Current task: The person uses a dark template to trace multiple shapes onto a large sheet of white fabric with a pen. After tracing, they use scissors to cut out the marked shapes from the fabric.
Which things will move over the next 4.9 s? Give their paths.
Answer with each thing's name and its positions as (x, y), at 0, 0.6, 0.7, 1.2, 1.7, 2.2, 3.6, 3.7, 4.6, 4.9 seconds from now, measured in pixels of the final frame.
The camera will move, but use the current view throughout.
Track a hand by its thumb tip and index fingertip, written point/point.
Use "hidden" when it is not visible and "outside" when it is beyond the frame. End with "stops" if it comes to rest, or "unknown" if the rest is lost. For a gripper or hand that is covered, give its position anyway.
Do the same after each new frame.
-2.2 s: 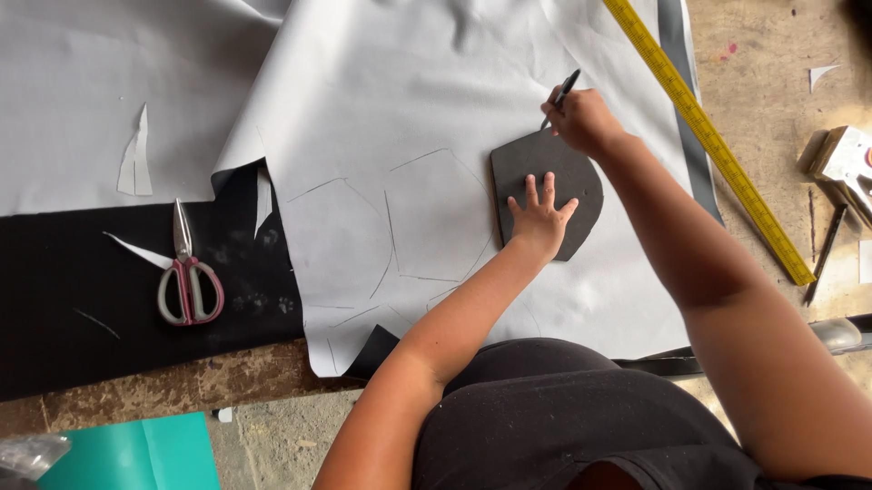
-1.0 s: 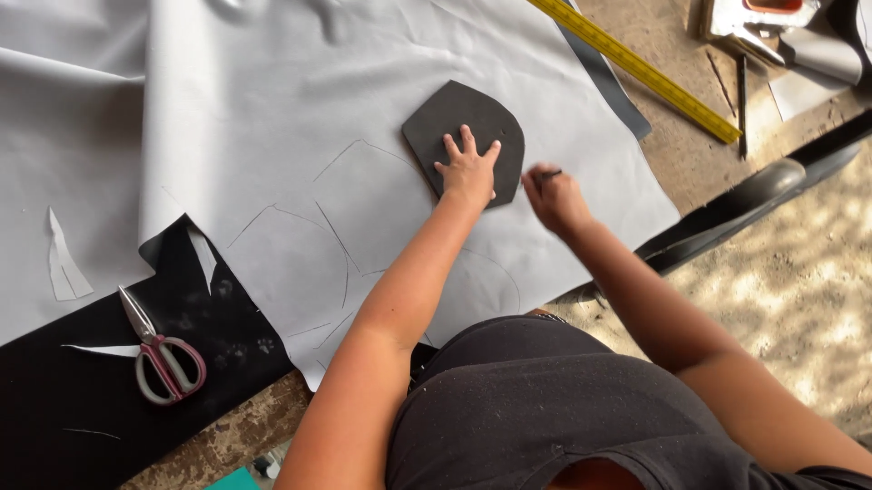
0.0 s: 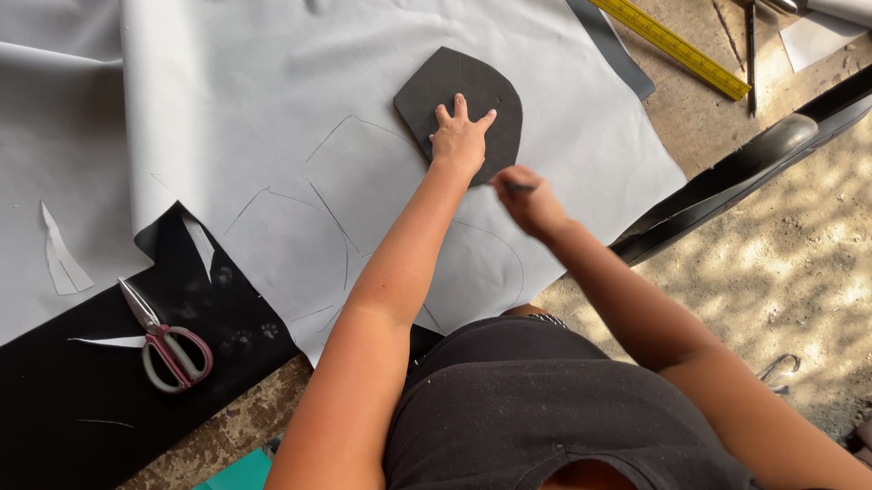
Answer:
dark template: (459, 116) (445, 118) (425, 128) (556, 211) (456, 200) (440, 202) (430, 205) stops
pen: (515, 186) (499, 90) (495, 90) (632, 190) (527, 173) (520, 177) (415, 243) (409, 242) (389, 133) (437, 110)
large white fabric sheet: (381, 150) (395, 154) (402, 156) (414, 160) (368, 165) (307, 173) stops
left hand: (477, 156)/(489, 116) (232, 157)/(203, 167) (208, 147)/(174, 156) (187, 127)/(146, 118) unknown
right hand: (498, 179)/(497, 185) (456, 126)/(488, 95) (454, 130)/(484, 98) (603, 197)/(618, 189) (508, 181)/(521, 168) (488, 190)/(508, 177) (403, 247)/(403, 237) (399, 245)/(399, 237) (373, 147)/(380, 152) (418, 124)/(424, 130)

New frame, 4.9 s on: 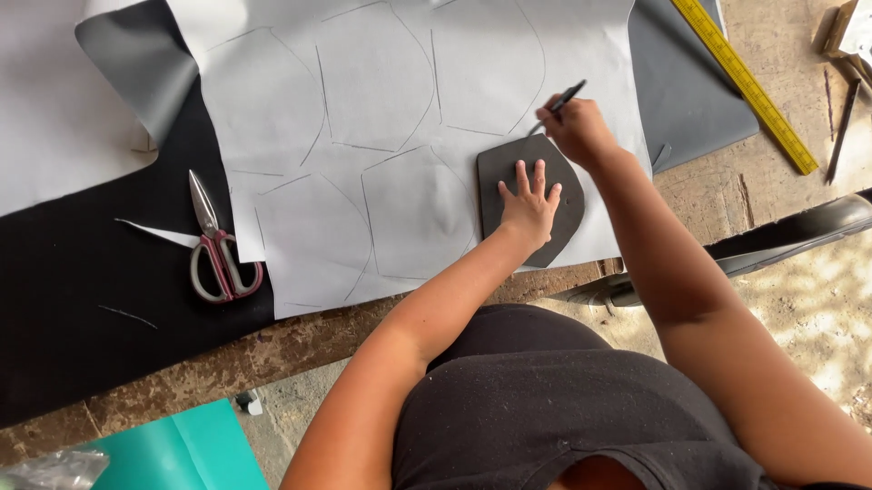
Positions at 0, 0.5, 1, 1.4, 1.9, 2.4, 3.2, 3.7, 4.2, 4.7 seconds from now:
dark template: (530, 199) (530, 199) (530, 199) (530, 199) (530, 199) (534, 196) (805, 45) outside hidden hidden
pen: (557, 106) (594, 107) (601, 252) (593, 262) (525, 285) (567, 285) outside (777, 42) (759, 54) (759, 54)
scissors with pink and grey handles: (215, 242) (215, 242) (215, 242) (215, 242) (215, 242) (215, 242) (215, 242) (215, 242) (215, 242) (243, 221)
left hand: (541, 240)/(555, 188) (545, 237)/(555, 186) (544, 235)/(554, 185) (543, 233)/(554, 184) (544, 234)/(555, 183) (535, 200)/(525, 159) (549, 271)/(564, 247) (550, 244)/(559, 230) (535, 212)/(543, 202) (261, 231)/(209, 229)
right hand: (534, 114)/(537, 121) (570, 112)/(570, 123) (583, 234)/(587, 239) (575, 243)/(577, 252) (507, 272)/(509, 274) (542, 271)/(540, 270) (857, 59)/outside (731, 78)/(763, 44) (680, 163)/(696, 144) (520, 237)/(517, 227)

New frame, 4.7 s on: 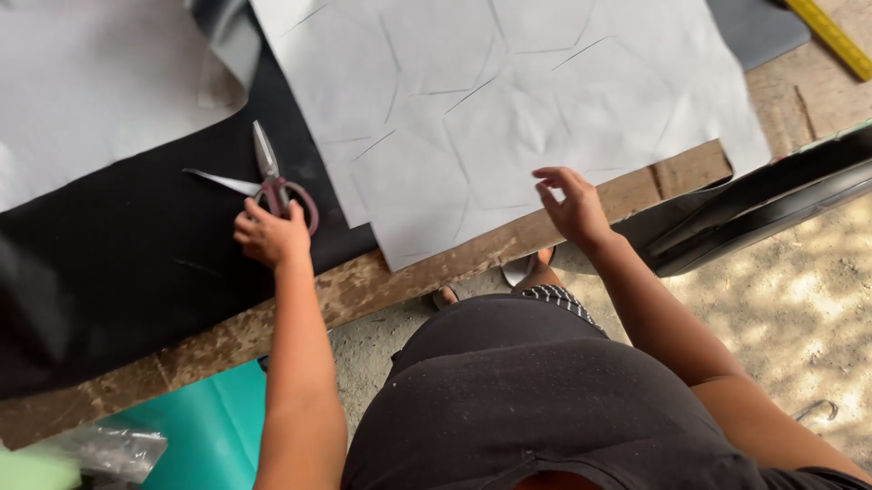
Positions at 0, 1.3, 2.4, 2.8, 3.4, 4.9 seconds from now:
large white fabric sheet: (497, 95) (497, 95) (466, 149) (463, 144) (461, 133) (473, 120)
scissors with pink and grey handles: (277, 188) (500, 288) (474, 273) (467, 248) (447, 200) (429, 198)
left hand: (292, 204)/(245, 199) (472, 263)/(472, 238) (460, 259)/(456, 266) (452, 259)/(448, 268) (443, 261)/(444, 264) (438, 240)/(433, 217)
right hand: (538, 186)/(534, 173) (488, 283)/(488, 296) (460, 260)/(466, 279) (448, 229)/(455, 242) (429, 184)/(444, 208) (413, 207)/(433, 208)

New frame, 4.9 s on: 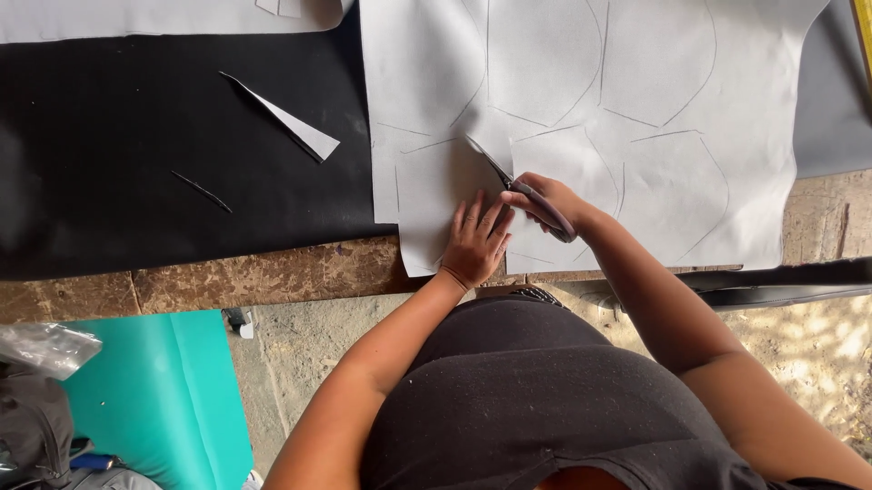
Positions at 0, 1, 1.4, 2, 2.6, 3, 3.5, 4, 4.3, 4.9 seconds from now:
scissors with pink and grey handles: (523, 192) (524, 126) (510, 127) (470, 145) (619, 112) (701, 235) (570, 268) (546, 234) (547, 246) (550, 250)
cut-out white fabric piece: (450, 207) (450, 209) (452, 207) (448, 213) (537, 189) (518, 160) (461, 114) (475, 111) (482, 119) (494, 132)
left hand: (510, 235)/(515, 211) (511, 236)/(519, 214) (514, 237)/(522, 215) (515, 242)/(522, 219) (586, 239)/(591, 226) (502, 142)/(489, 153) (496, 172)/(496, 139) (503, 194)/(504, 170) (520, 189)/(520, 188) (544, 193)/(537, 197)
right hand: (501, 195)/(514, 199) (511, 160)/(501, 135) (499, 158)/(495, 142) (455, 174)/(454, 153) (604, 103)/(604, 95) (694, 217)/(687, 223) (558, 257)/(551, 274) (547, 210)/(524, 231) (542, 223)/(527, 238) (543, 226)/(533, 241)

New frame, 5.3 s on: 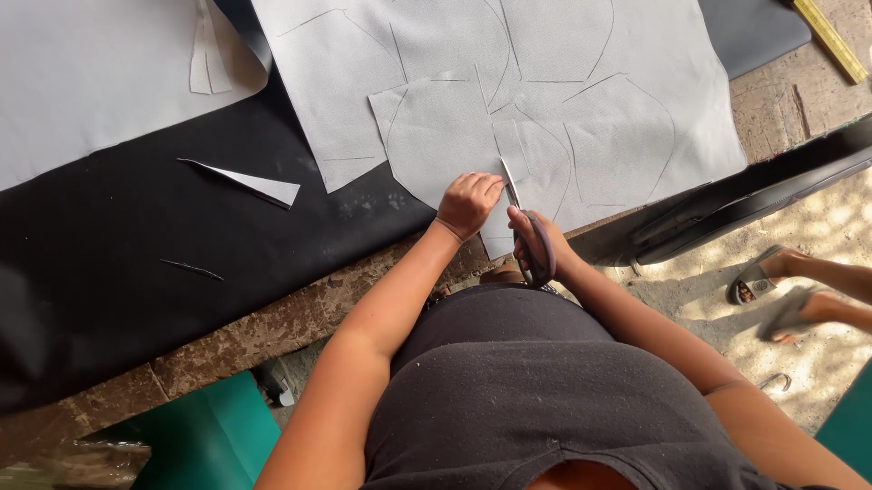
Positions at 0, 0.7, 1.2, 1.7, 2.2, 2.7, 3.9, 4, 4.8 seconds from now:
scissors with pink and grey handles: (525, 229) (528, 212) (536, 205) (552, 228) (546, 234) (534, 220) (543, 203) (547, 205) (566, 218)
cut-out white fabric piece: (439, 139) (466, 157) (481, 165) (437, 148) (435, 153) (446, 156) (460, 176) (459, 175) (465, 170)
left hand: (501, 184)/(500, 186) (518, 213)/(516, 213) (518, 223)/(518, 220) (420, 221)/(424, 215) (492, 180)/(487, 176) (511, 190)/(505, 177) (524, 210)/(523, 208) (504, 202)/(516, 177) (498, 218)/(521, 200)
right hand: (508, 205)/(509, 228) (517, 185)/(512, 217) (533, 181)/(521, 208) (533, 214)/(537, 238) (529, 221)/(531, 250) (515, 202)/(515, 223) (529, 184)/(525, 211) (532, 190)/(531, 212) (546, 208)/(551, 223)

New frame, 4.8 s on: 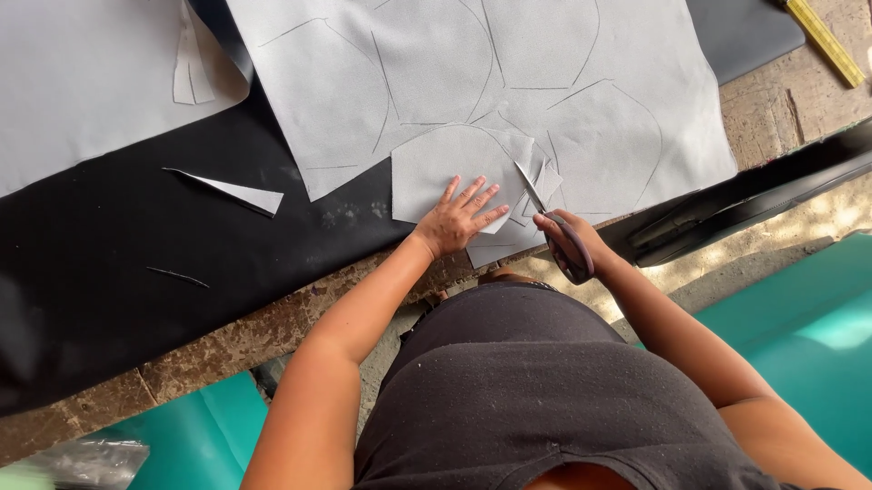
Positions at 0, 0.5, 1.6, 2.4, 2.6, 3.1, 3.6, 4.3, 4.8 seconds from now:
large white fabric sheet: (490, 95) (490, 95) (490, 95) (490, 95) (490, 95) (490, 95) (490, 95) (490, 95) (473, 80)
scissors with pink and grey handles: (553, 226) (557, 217) (568, 195) (556, 172) (544, 164) (554, 156) (622, 138) (654, 115) (454, 238)
cut-out white fabric piece: (454, 177) (464, 183) (476, 198) (477, 204) (477, 204) (496, 181) (579, 131) outside outside
left hand: (487, 225)/(510, 207) (486, 236)/(513, 226) (461, 240)/(512, 257) (465, 247)/(512, 258) (471, 252)/(511, 258) (513, 213)/(540, 194) (607, 123)/(658, 95) (370, 160)/(377, 125) (405, 180)/(405, 147)
right hand: (533, 216)/(539, 231) (534, 211)/(544, 223) (543, 197)/(553, 205) (539, 188)/(544, 181) (530, 182)/(535, 175) (537, 169)/(544, 161) (584, 117)/(582, 124) (629, 94)/(641, 104) (438, 216)/(436, 244)

